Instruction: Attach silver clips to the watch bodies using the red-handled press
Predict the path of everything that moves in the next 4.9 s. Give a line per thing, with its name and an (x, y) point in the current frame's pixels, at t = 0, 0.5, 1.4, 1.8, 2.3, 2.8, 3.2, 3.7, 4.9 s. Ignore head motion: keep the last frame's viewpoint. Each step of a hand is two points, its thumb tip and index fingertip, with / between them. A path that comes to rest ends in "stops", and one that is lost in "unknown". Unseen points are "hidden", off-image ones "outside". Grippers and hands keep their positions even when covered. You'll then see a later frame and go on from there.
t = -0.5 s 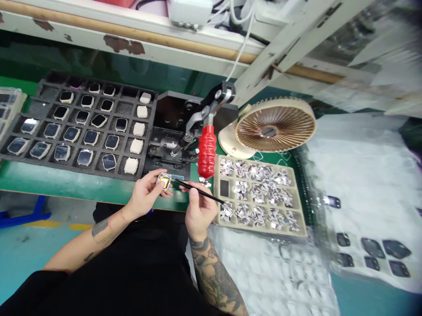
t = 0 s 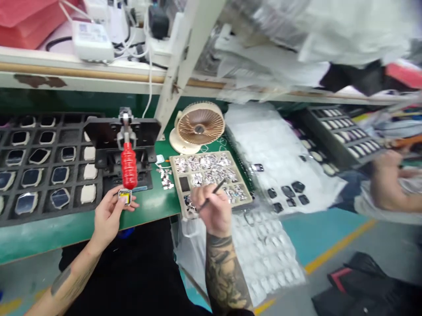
black tweezers: (211, 195) (187, 195) (156, 194) stops
smartwatch body: (124, 197) (127, 196) (130, 199) (129, 199) (134, 203) (134, 205) (132, 204) (127, 203) (139, 206)
left hand: (125, 196)/(125, 186) (129, 197)/(129, 192) (130, 200)/(131, 193) (130, 200)/(128, 195) (136, 206)/(138, 202) (139, 207)/(137, 211) (137, 204)/(134, 211) (134, 202)/(130, 211) (150, 217)/(138, 196)
right hand: (211, 193)/(207, 199) (195, 192)/(192, 182) (201, 167)/(196, 167) (204, 167)/(199, 170) (205, 173)/(198, 173) (141, 200)/(135, 200) (135, 210)/(131, 197) (135, 208)/(124, 197) (274, 293)/(267, 278)

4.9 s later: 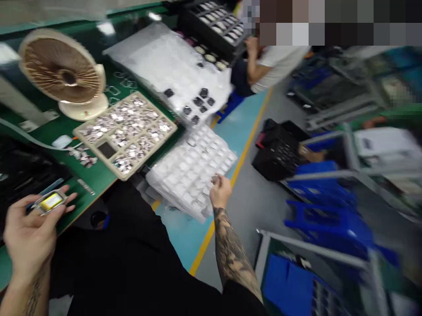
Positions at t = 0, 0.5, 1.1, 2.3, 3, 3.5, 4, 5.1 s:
black tweezers: (78, 177) (78, 177) (78, 177) (78, 177) (78, 177) (78, 177) (78, 177) (85, 169)
smartwatch body: (51, 202) (35, 216) (23, 216) outside (27, 182) outside hidden hidden
smartwatch body: hidden hidden hidden (30, 178) (48, 185) outside outside outside
white watch back cover: (216, 180) (8, 218) outside outside outside outside hidden hidden
left hand: (72, 202)/(47, 193) (44, 217)/(36, 204) (15, 226)/(17, 210) outside (39, 187)/(39, 178) outside outside outside
right hand: (218, 179)/(214, 173) (51, 210)/(21, 210) (25, 213)/(20, 214) (45, 181)/(23, 181) (62, 185)/(27, 180) unknown

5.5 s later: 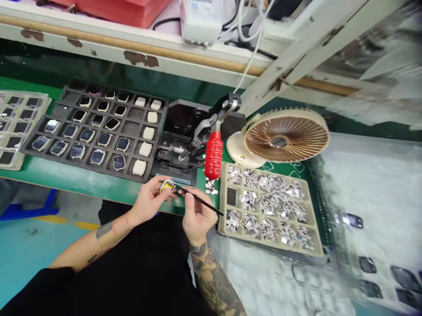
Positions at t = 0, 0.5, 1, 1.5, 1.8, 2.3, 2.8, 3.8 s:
black tweezers: (199, 199) (194, 193) (200, 200) outside (322, 231) (196, 191) stops
smartwatch body: (167, 187) (166, 187) (166, 186) (175, 189) (171, 190) (172, 189) (173, 190) (177, 197)
left hand: (172, 189)/(171, 180) (171, 191)/(170, 182) (166, 185)/(169, 175) (174, 193)/(174, 182) (173, 193)/(172, 185) (172, 194)/(171, 184) (172, 193)/(168, 186) (183, 201)/(180, 203)
right hand: (187, 194)/(185, 190) (182, 192)/(180, 189) (190, 196)/(188, 193) outside (241, 214)/(238, 203) (245, 205)/(237, 193) (264, 200)/(255, 195) (185, 194)/(182, 194)

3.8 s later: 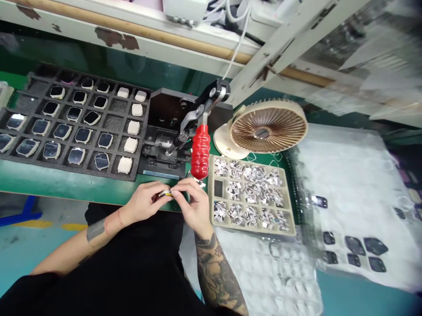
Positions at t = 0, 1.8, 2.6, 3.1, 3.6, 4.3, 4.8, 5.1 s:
red press handle: (200, 152) (200, 152) (200, 152) (200, 152) (211, 161) outside stops
smartwatch body: hidden hidden hidden hidden hidden (159, 157) (173, 184) (181, 185)
smartwatch body: (166, 193) (163, 185) (150, 188) (156, 192) (143, 197) (137, 182) (161, 159) (162, 158)
white watch back cover: hidden (332, 313) (151, 186) (156, 190) (142, 196) (136, 181) (161, 159) (162, 158)
left hand: (171, 196)/(169, 199) (167, 196)/(165, 174) (153, 194)/(156, 175) (152, 196)/(160, 188) (151, 203)/(149, 187) (139, 186)/(143, 172) (161, 163)/(163, 161) (173, 187)/(176, 170)
right hand: (174, 190)/(170, 190) (340, 311)/(334, 306) (156, 193)/(151, 185) (164, 192)/(160, 190) (203, 178)/(189, 128) (166, 163)/(159, 154) (179, 191)/(174, 174) (182, 194)/(181, 177)

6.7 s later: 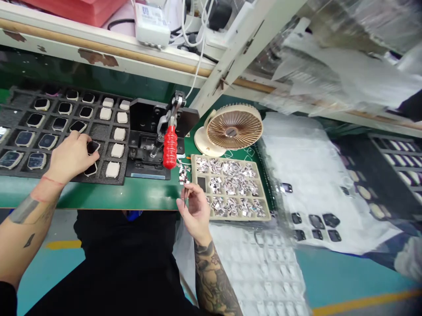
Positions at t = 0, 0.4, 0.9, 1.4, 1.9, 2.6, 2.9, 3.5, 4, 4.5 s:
black tweezers: (185, 195) (192, 195) (171, 191) (175, 195) (213, 195) (182, 195) (172, 183) stops
smartwatch body: (92, 147) (119, 167) (147, 185) (145, 183) (144, 182) (152, 187) (152, 187) (153, 185) (156, 191) (148, 188)
left hand: (98, 152)/(91, 143) (121, 168)/(125, 160) (148, 187)/(152, 179) (147, 185)/(150, 174) (147, 183)/(147, 174) (151, 189)/(152, 184) (151, 190)/(153, 184) (152, 190)/(151, 183) (158, 196)/(158, 195) (153, 191)/(149, 197)
right hand: (181, 197)/(182, 185) (184, 192)/(183, 188) (161, 189)/(159, 186) (168, 193)/(167, 190) (212, 195)/(208, 198) (183, 194)/(177, 183) (203, 189)/(196, 178) (224, 181)/(217, 178) (167, 190)/(161, 189) (151, 198)/(148, 184)

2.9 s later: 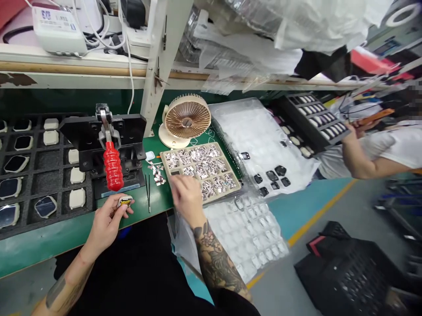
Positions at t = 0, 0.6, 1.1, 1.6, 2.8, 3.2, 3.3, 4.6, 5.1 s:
red press handle: (113, 167) (113, 167) (113, 167) (113, 167) (113, 167) (113, 167) (113, 167) (113, 167) (100, 45)
white watch back cover: hidden hidden hidden hidden (254, 265) (185, 213) (144, 206) (123, 204) (122, 209)
left hand: (126, 205)/(128, 197) (127, 204)/(125, 197) (134, 209)/(136, 207) (127, 205)/(126, 213) unknown
right hand: (177, 184)/(168, 176) (193, 170)/(187, 168) (140, 200)/(134, 201) (128, 214)/(120, 200) (256, 266)/(249, 255) (187, 221)/(188, 212) (149, 211)/(146, 203) (130, 197)/(129, 191) (101, 157)/(106, 97)

